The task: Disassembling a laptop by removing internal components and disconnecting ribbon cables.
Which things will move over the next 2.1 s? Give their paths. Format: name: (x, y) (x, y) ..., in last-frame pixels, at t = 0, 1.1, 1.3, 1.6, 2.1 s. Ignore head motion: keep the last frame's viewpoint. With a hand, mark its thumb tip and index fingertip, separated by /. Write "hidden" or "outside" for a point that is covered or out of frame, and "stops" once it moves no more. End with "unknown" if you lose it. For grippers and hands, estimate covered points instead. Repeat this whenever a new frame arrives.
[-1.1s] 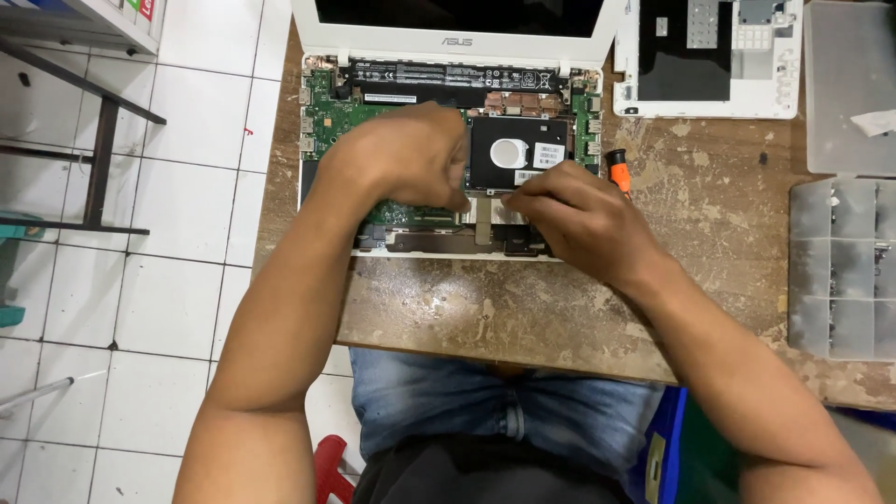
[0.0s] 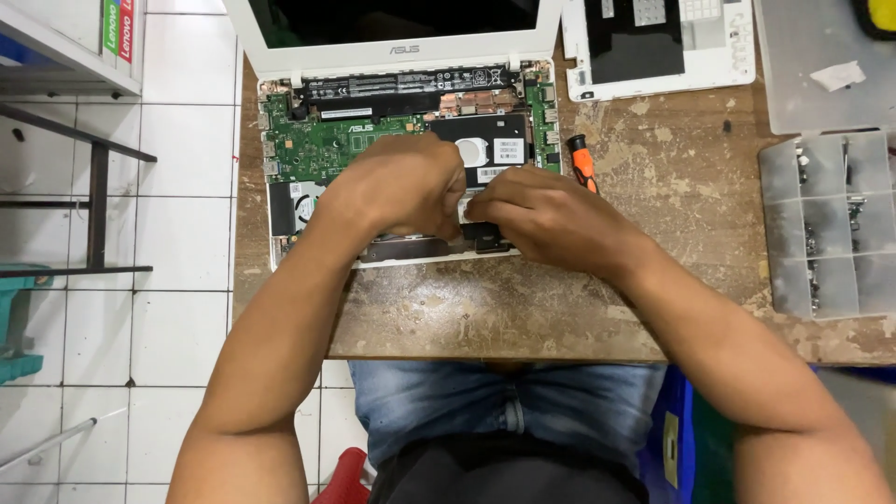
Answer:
orange and black screwdriver: (585, 171) (585, 171) (594, 189) (598, 167) (602, 135)
left hand: (447, 240)/(436, 228) (490, 243)/(460, 218) (502, 234)/(464, 204) (494, 161)/(493, 139) (509, 185)/(508, 144)
right hand: (491, 210)/(473, 224) (583, 183)/(619, 192) (583, 194)/(599, 193) (586, 172)/(604, 165) (582, 141)/(591, 102)

